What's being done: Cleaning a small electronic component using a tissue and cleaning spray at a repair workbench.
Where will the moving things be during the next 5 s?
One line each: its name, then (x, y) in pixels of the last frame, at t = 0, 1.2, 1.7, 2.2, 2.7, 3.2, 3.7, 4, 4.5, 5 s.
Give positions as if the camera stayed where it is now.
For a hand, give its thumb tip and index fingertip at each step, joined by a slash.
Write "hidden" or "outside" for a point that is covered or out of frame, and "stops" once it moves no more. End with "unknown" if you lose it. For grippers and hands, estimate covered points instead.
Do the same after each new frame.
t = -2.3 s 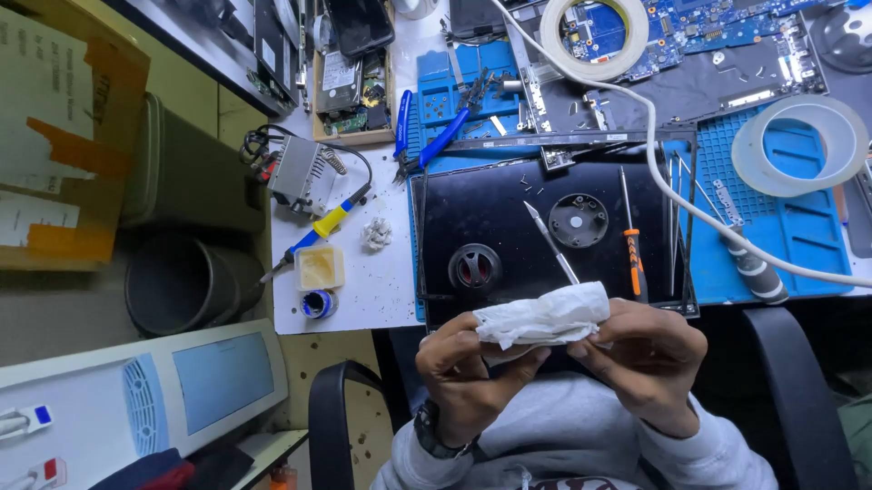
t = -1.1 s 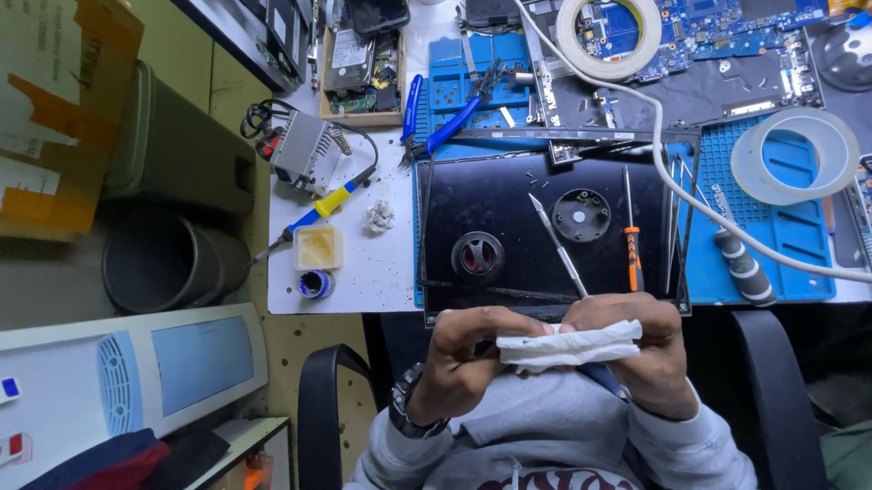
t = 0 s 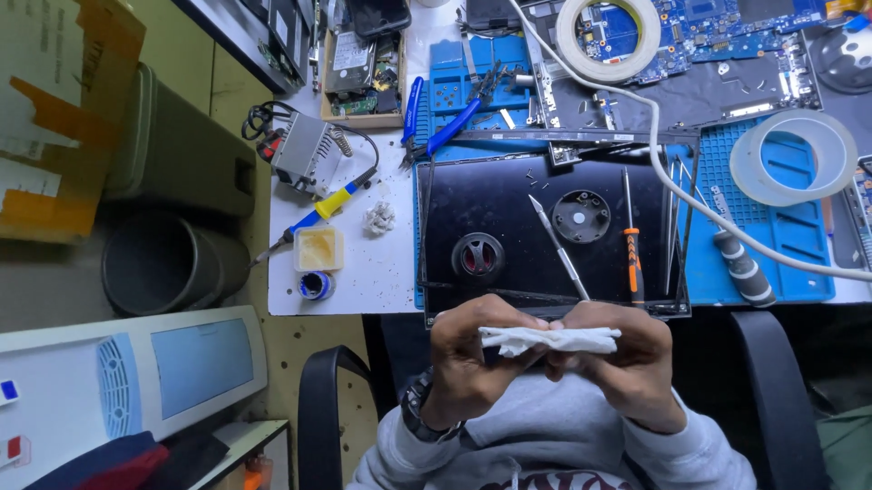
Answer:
white folded tissue: (548, 340) (597, 333) (567, 343) (532, 328) (505, 266) (474, 265) (483, 264) (488, 263) hidden hidden
round black and red speaker housing: (477, 257) (477, 257) (477, 257) (477, 257) (471, 269) (467, 271) (472, 274) (459, 263) (478, 273) (477, 276)
left hand: (550, 344)/(538, 329) (553, 345)/(548, 329) (581, 368)/(562, 311) (533, 353)/(504, 301) (500, 292)/(453, 236) (493, 291)/(451, 241) (501, 296)/(453, 251) (479, 274)/(450, 260) (507, 289)/(463, 247) (518, 286)/(470, 246)
right hand: (566, 362)/(558, 336) (619, 353)/(607, 319) (568, 362)/(584, 332) (541, 338)/(541, 319) (498, 263)/(498, 254) (477, 283)/(476, 271) (522, 274)/(501, 267) (493, 276)/(505, 283) (523, 273)/(512, 271) (501, 269)/(504, 270)

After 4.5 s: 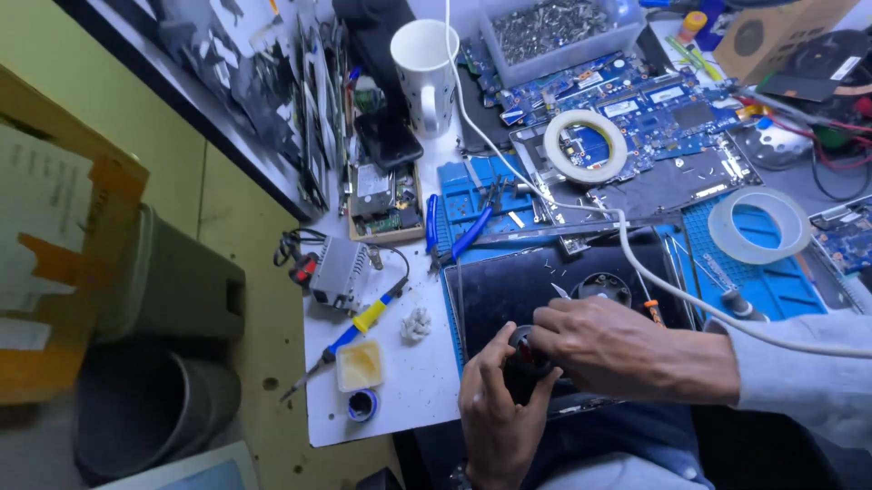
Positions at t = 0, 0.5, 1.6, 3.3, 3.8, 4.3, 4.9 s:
white folded tissue: hidden hidden hidden hidden hidden outside (816, 475)
round black and red speaker housing: (527, 357) (520, 361) (610, 430) hidden hidden (560, 401) (623, 411)
red and blue spray can: hidden hidden hidden hidden hidden outside (761, 463)
left hand: (557, 369)/(510, 334) (563, 364)/(509, 332) outside/(576, 395) unknown
right hand: (563, 351)/(553, 350) (544, 349)/(548, 350) (656, 401)/(641, 392) unknown

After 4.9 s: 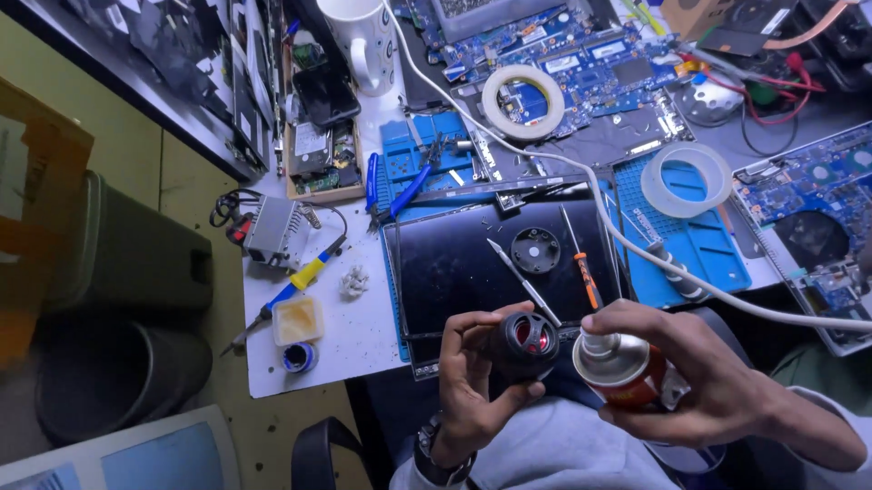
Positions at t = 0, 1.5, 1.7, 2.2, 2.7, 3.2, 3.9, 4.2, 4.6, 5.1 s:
white folded tissue: (674, 388) (641, 371) (638, 371) (642, 366) (638, 356) (633, 356) (640, 353) (648, 347) (643, 353) (641, 367)
round black and red speaker housing: (525, 344) (515, 349) (513, 346) (515, 337) (518, 339) (514, 335) (516, 332) (514, 343) (506, 344) (507, 339)
red and blue spray can: (643, 385) (636, 370) (634, 370) (640, 369) (637, 360) (638, 361) (642, 359) (647, 355) (642, 358) (639, 367)
left hand: (545, 386)/(500, 323) (538, 388)/(499, 326) (531, 384)/(500, 317) (530, 380)/(502, 308) (510, 365)/(506, 298) (515, 366)/(502, 303) (532, 372)/(502, 305) (516, 370)/(510, 309) (497, 361)/(499, 308) (515, 365)/(502, 300)
right hand: (605, 415)/(589, 326) (597, 396)/(559, 331) (594, 396)/(555, 329) (595, 392)/(562, 328) (591, 384)/(560, 313) (591, 381)/(562, 315) (599, 384)/(571, 314) (605, 380)/(577, 306) (601, 385)/(571, 309) (598, 390)/(566, 323)

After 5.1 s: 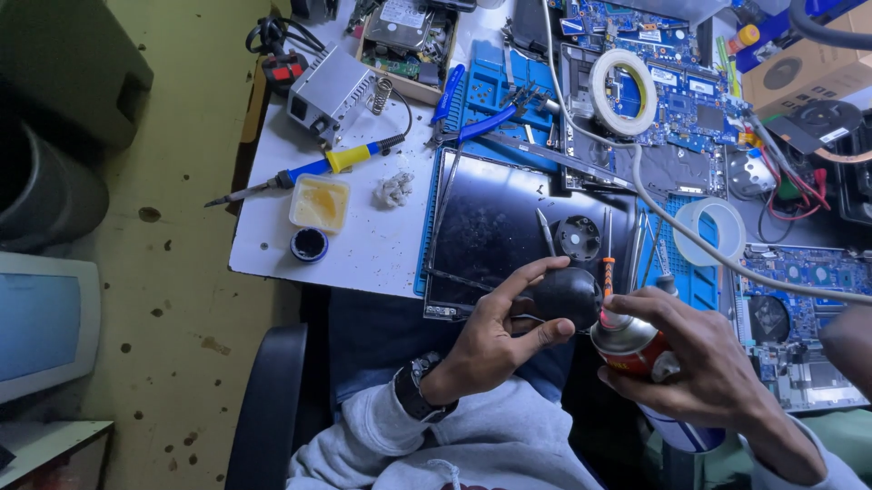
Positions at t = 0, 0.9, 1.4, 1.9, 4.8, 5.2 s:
white folded tissue: (666, 367) (660, 366) (655, 372) (661, 373) hidden (670, 296)
round black and red speaker housing: (567, 299) (562, 295) (556, 300) (541, 302) (519, 321) (539, 308)
red and blue spray can: (654, 367) (650, 372) (643, 373) (637, 376) hidden hidden
left hand: (574, 326)/(570, 261) (565, 331)/(562, 266) (554, 345)/(541, 280) (568, 345)/(534, 272) (523, 355)/(510, 277) (557, 342)/(541, 279)
right hand: (607, 375)/(608, 306) (604, 376)/(605, 311) (596, 381)/(593, 314) (596, 387)/(600, 312) outside (649, 303)/(672, 278)

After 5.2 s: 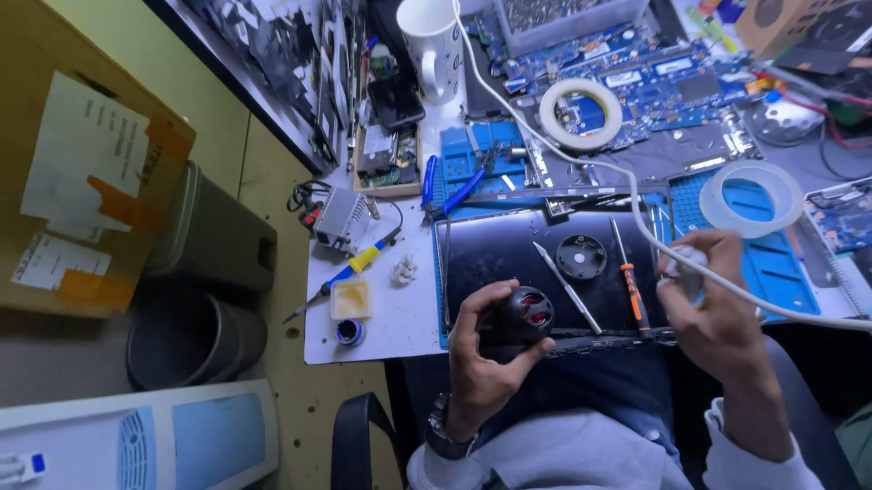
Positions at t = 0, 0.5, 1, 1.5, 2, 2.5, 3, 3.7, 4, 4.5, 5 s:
white folded tissue: (685, 267) (592, 303) (578, 297) (581, 297) (554, 291) (592, 301) (608, 315) (593, 302) (584, 303) (613, 315) (588, 310)
round black and red speaker housing: (520, 316) (539, 285) (536, 289) (531, 295) (526, 293) (538, 292) (558, 296) (558, 300) (558, 294) (561, 299) (559, 303)
left hand: (551, 343)/(509, 290) (567, 297)/(530, 269) (555, 303)/(528, 273) (542, 309)/(524, 289) (542, 305)/(519, 287) (550, 304)/(540, 285) (582, 321)/(551, 286) (571, 331)/(544, 280) (571, 330)/(546, 282) (574, 334)/(550, 285) (569, 332)/(544, 281)
right hand: (666, 280)/(680, 248) (585, 317)/(581, 288) (571, 300)/(566, 290) (556, 299)/(566, 284) (586, 295)/(558, 288) (566, 290)/(558, 290) (580, 309)/(582, 305) (606, 304)/(601, 299) (585, 302)/(584, 303) (582, 309)/(585, 310) (609, 312)/(590, 307)

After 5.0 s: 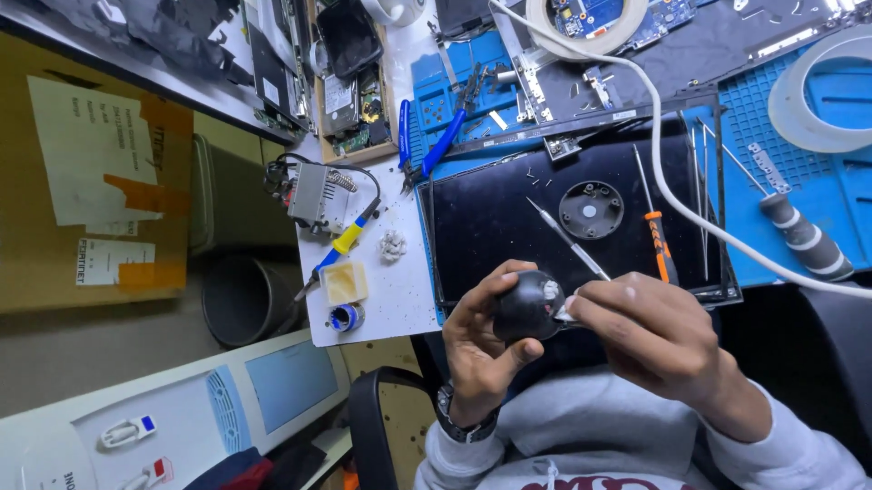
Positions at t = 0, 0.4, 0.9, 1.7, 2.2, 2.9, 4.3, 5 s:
white folded tissue: (567, 310) (564, 312) (572, 314) (585, 317) (564, 293) (611, 265) (569, 300) (571, 328)
round black and red speaker housing: (529, 306) (526, 306) (474, 298) (526, 294) (530, 283) (455, 283) (528, 306) (534, 314)
left hand: (538, 345)/(513, 277) (546, 347)/(508, 290) (465, 276)/(489, 293) (545, 340)/(510, 271) (545, 321)/(517, 263) (420, 301)/(441, 249) (493, 309)/(535, 269) (489, 305)/(557, 287)
right hand: (594, 313)/(571, 306) (587, 315)/(562, 306) (582, 354)/(554, 336) (573, 325)/(558, 313) (604, 305)/(568, 294) (640, 282)/(640, 273) (571, 313)/(565, 295) (608, 325)/(577, 321)

